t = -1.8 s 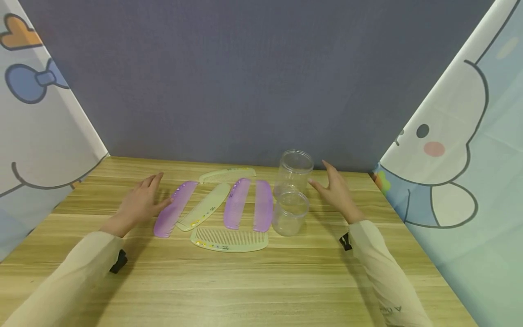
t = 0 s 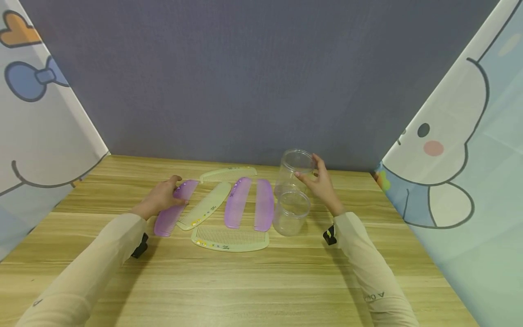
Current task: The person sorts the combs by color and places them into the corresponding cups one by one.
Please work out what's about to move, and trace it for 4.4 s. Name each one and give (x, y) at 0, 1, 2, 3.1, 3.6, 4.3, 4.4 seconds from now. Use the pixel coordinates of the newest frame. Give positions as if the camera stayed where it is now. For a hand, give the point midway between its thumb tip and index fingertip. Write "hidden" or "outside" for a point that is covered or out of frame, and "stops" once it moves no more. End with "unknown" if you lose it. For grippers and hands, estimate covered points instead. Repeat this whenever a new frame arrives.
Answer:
purple plastic comb: (175, 209) (175, 209) (177, 202) (196, 169) (213, 157) (242, 143) (245, 140)
left hand: (178, 192) (178, 193) (176, 183) (192, 151) (206, 141) (234, 127) (238, 125)

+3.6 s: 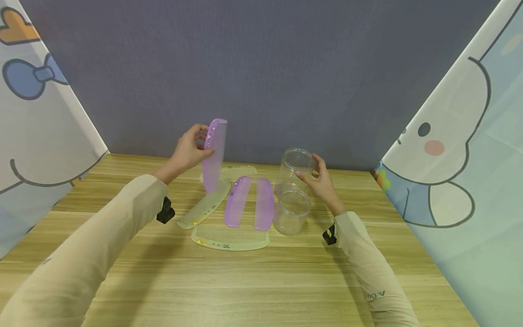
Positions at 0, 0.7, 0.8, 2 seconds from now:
purple plastic comb: (214, 156) (243, 142) (246, 140) (283, 124)
left hand: (207, 140) (235, 126) (238, 124) (275, 113)

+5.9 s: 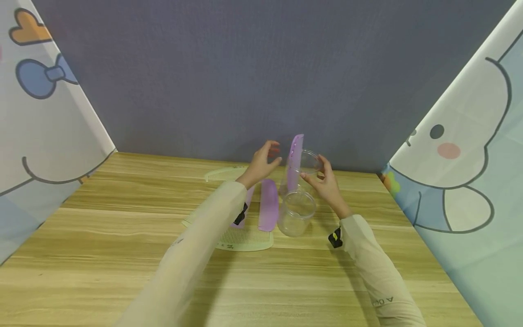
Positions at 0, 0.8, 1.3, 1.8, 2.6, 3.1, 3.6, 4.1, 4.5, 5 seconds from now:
left hand: (280, 151) (271, 178) (270, 183) (271, 186) (272, 188) (271, 187) (271, 184) (268, 180) (269, 178) (270, 173)

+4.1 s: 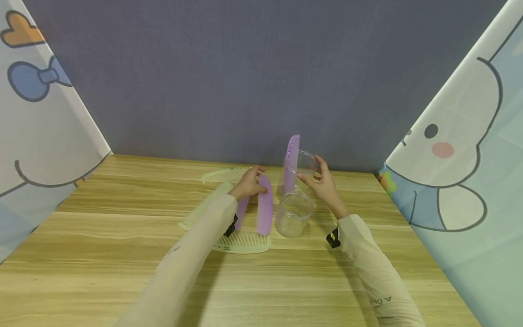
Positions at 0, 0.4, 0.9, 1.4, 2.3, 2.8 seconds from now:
purple plastic comb: (265, 205) (265, 204) (265, 198) (266, 191) (266, 163) (269, 141)
left hand: (265, 181) (266, 180) (267, 174) (268, 165) (266, 134) (267, 110)

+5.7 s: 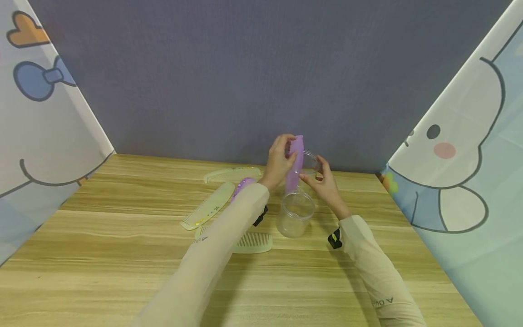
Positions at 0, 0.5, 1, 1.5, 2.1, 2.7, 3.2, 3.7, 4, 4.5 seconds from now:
purple plastic comb: (242, 187) (242, 187) (242, 187) (242, 187) (242, 187) (242, 187) (241, 204) stops
left hand: (297, 145) (294, 146) (292, 146) (283, 151) (261, 164) (250, 181) (249, 187) stops

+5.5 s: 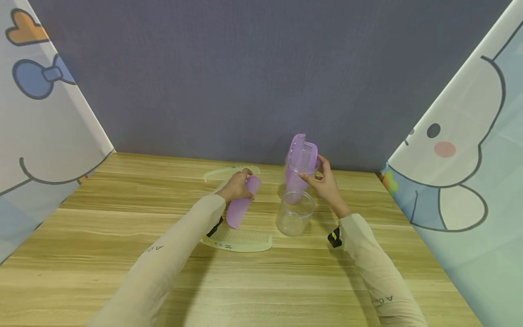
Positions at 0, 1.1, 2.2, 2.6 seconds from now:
purple plastic comb: (242, 203) (246, 186) (261, 149) (268, 131)
left hand: (250, 187) (247, 166) (256, 130) (264, 114)

